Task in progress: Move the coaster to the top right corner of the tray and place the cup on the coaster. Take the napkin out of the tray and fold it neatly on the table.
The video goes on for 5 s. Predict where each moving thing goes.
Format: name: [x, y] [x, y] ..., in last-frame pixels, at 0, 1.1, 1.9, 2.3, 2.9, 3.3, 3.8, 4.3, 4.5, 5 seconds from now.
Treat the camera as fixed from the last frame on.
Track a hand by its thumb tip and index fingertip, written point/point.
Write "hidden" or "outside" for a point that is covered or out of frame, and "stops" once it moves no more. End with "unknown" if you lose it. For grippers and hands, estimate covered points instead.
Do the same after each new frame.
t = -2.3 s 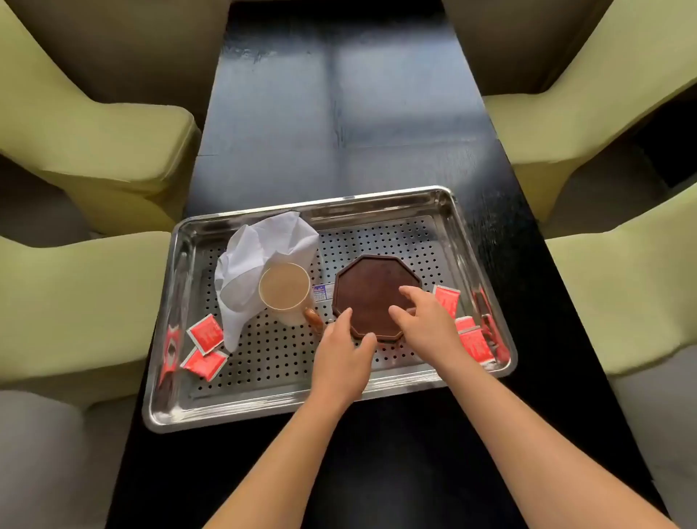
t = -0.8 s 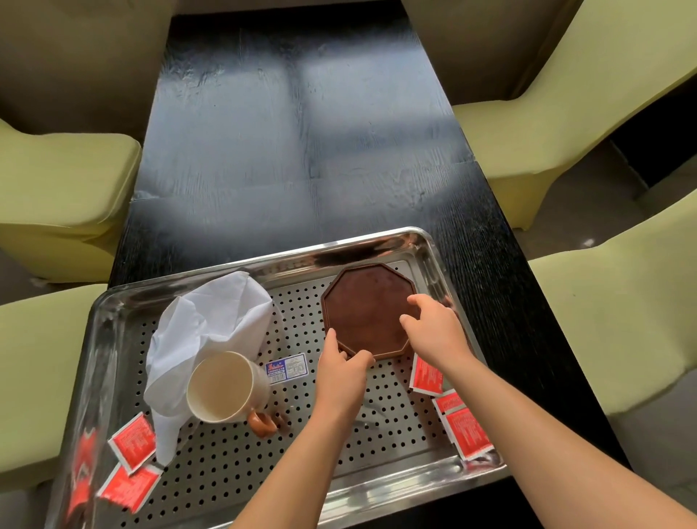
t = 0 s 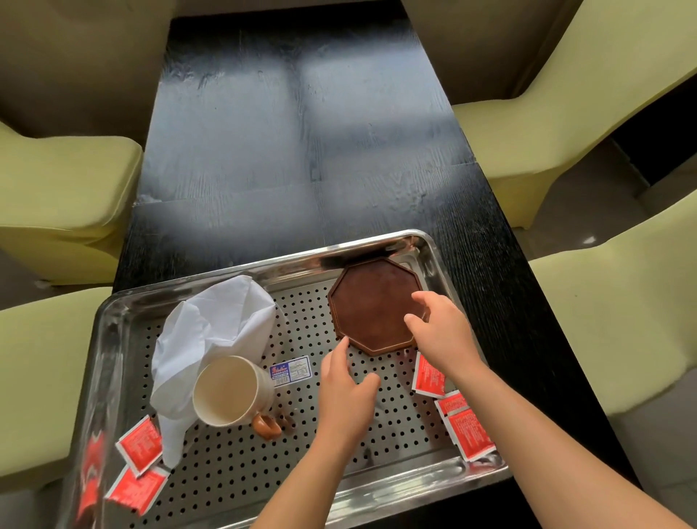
beige cup with brown handle: [234, 392] [235, 392] [369, 306] [378, 295] stops
white cloth napkin: [207, 340] [207, 340] [207, 340] [207, 340] [207, 340] [197, 354] [204, 355] [253, 433] [266, 422] [277, 434]
left hand: [370, 377]/[348, 335] [267, 493]/[250, 454] [263, 500]/[248, 454] [261, 502]/[248, 456] [259, 504]/[247, 457] [260, 505]/[247, 457] [259, 504]/[245, 456] [258, 501]/[246, 476] [251, 516]/[240, 489] outside
right hand: [408, 314]/[412, 291] [252, 438]/[266, 450] [379, 345]/[383, 356] [385, 331]/[387, 340] [253, 374]/[263, 328] [224, 380]/[187, 319] [248, 340]/[248, 347] [313, 424]/[321, 429] [293, 468]/[298, 440] [408, 512]/[410, 525]

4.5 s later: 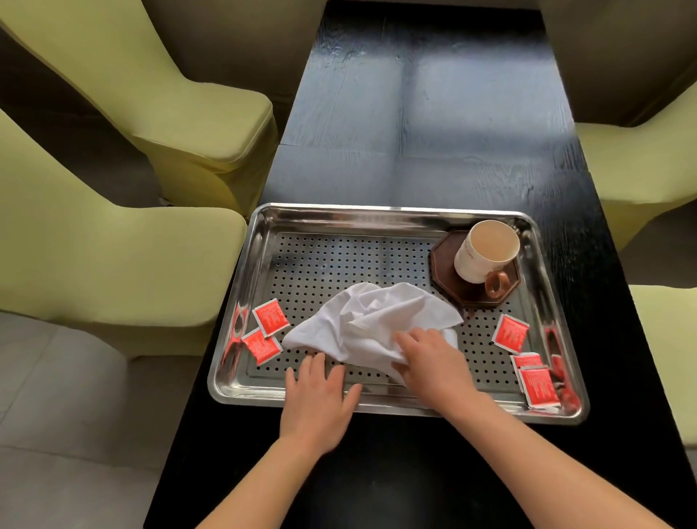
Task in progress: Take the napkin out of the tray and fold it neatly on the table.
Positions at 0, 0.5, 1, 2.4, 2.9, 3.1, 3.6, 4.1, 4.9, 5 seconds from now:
white cloth napkin: [372, 324] [382, 333] [382, 333] [382, 333] [382, 333] [397, 227] [389, 218] [462, 214] [392, 410] [387, 407]
perforated steel tray: [397, 305] [397, 305] [399, 303] [408, 215] stops
left hand: [355, 382]/[340, 368] [311, 411]/[306, 406] [282, 391]/[283, 391] [312, 277]/[313, 278] [314, 274]/[317, 277] [317, 273]/[321, 278] [314, 287]/[312, 286] [369, 264]/[386, 281] [302, 430]/[299, 426] [298, 429]/[298, 426]
right hand: [392, 360]/[396, 344] [485, 413]/[484, 424] [474, 404]/[472, 406] [472, 291]/[473, 297] [475, 280]/[468, 297] [424, 258]/[445, 231] [434, 219]/[430, 221] [542, 202]/[537, 187] [458, 453]/[485, 424] [425, 479]/[460, 449]

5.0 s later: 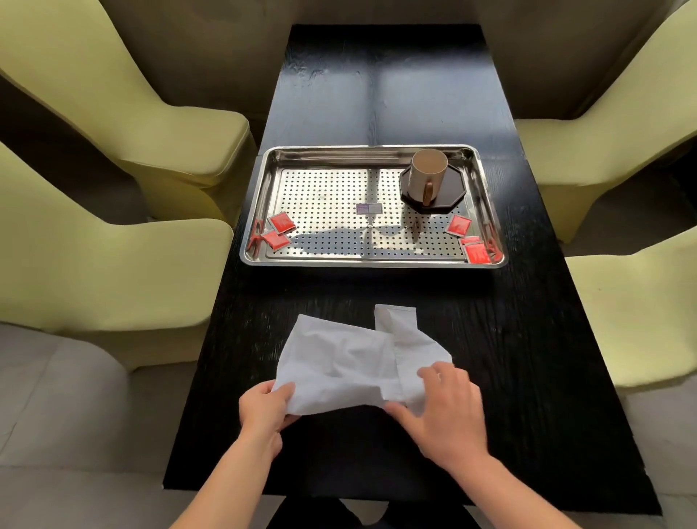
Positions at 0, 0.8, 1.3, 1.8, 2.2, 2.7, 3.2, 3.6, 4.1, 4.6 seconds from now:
white cloth napkin: [365, 365] [371, 310] [377, 290] [370, 373] [369, 371] [367, 366] [368, 364] [368, 364] [368, 370] [368, 362]
left hand: [290, 388]/[290, 385] [224, 280]/[231, 279] [179, 263]/[193, 251] [240, 422]/[245, 423] [248, 398]/[238, 409] [283, 284]/[277, 291] [286, 308]/[285, 289] [259, 405]/[259, 386] [262, 464]/[249, 418] [245, 438]/[255, 403]
right hand: [394, 409]/[423, 386] [513, 249]/[487, 249] [538, 263]/[507, 261] [487, 396]/[491, 385] [466, 321]/[475, 325] [449, 293]/[452, 295] [457, 307]/[461, 294] [481, 394]/[482, 389] [479, 458]/[489, 397] [488, 427]/[478, 403]

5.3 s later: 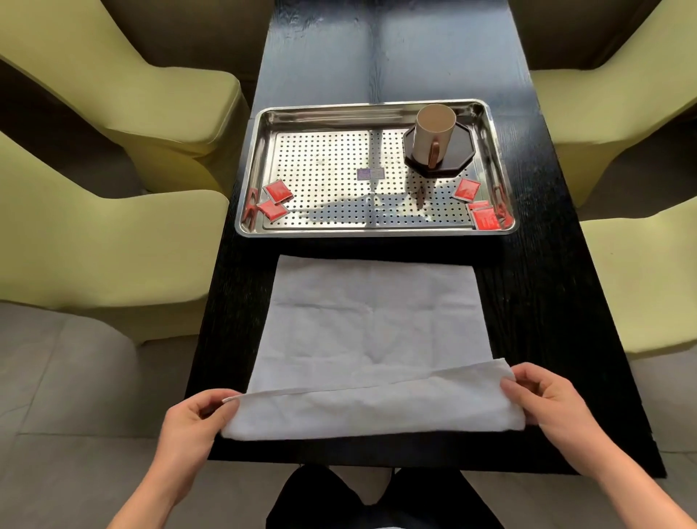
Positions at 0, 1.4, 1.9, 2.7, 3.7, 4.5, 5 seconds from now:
white cloth napkin: [372, 351] [374, 339] [374, 341] [374, 339] [380, 351] [405, 345] [427, 339]
left hand: [233, 405]/[240, 396] [283, 275]/[282, 277] [276, 275]/[272, 275] [269, 372]/[266, 377] [274, 383]/[275, 380] [379, 359]/[382, 349] [486, 377]/[489, 366]
right hand: [503, 383]/[495, 387] [478, 303]/[479, 310] [476, 310]/[489, 302] [479, 393]/[484, 402] [371, 320]/[369, 300] [346, 299]/[355, 297] [444, 289]/[445, 298]

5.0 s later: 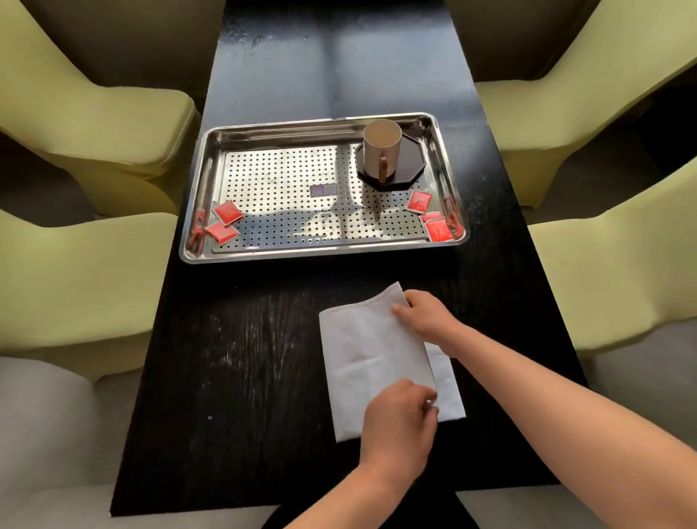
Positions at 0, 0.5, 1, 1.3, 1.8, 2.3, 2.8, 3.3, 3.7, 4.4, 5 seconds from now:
white cloth napkin: [381, 360] [395, 365] [398, 363] [395, 367] [396, 368] [392, 385] [387, 351] [385, 352] [379, 351] [383, 352] [377, 352]
left hand: [437, 399]/[441, 386] [459, 405]/[458, 405] [386, 438]/[384, 432] [366, 421]/[361, 424] [354, 422]/[348, 431] [341, 441]/[335, 423] [335, 359]/[341, 351] [324, 337]/[308, 329] [335, 346]/[322, 341] [342, 371]/[334, 372] [331, 371]/[333, 364]
right hand: [398, 306]/[400, 315] [425, 317]/[433, 314] [438, 372]/[435, 366] [436, 404]/[431, 397] [457, 405]/[467, 412] [461, 419]/[463, 397] [443, 354]/[441, 346] [438, 324]/[438, 316] [397, 339]/[398, 316] [406, 371]/[402, 354] [412, 365]/[407, 346]

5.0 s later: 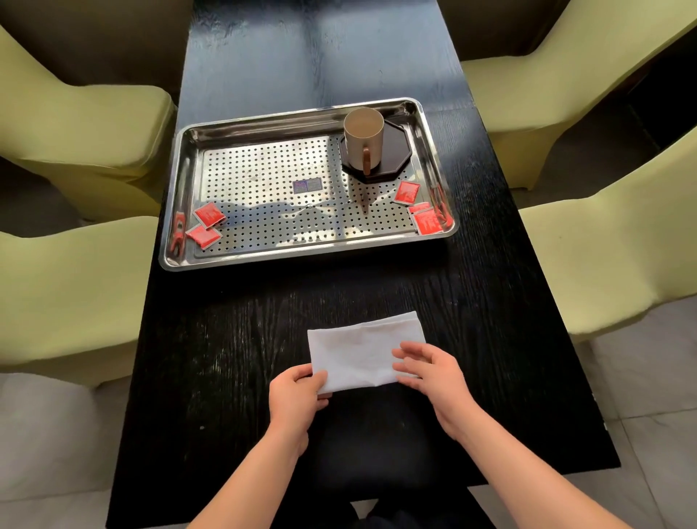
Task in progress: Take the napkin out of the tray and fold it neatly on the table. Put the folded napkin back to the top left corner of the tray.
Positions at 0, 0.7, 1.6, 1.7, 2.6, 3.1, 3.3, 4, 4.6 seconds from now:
white cloth napkin: [367, 352] [387, 340] [402, 341] [401, 339] [401, 349] [387, 345] [373, 324] [263, 147] [232, 151]
left hand: [321, 374]/[322, 367] [379, 345]/[378, 332] [437, 363]/[434, 364] [421, 369]/[423, 357] [377, 361]/[361, 322] [274, 324]/[244, 304] [273, 326]/[244, 306] [281, 338]/[250, 312] [266, 320]/[242, 304]
right hand: [403, 364]/[398, 344] [399, 337]/[388, 334] [438, 338]/[426, 333] [431, 346]/[428, 337] [421, 356]/[433, 350] [406, 356]/[409, 357] [390, 330]/[392, 331] [258, 149]/[268, 142] [233, 152]/[242, 147]

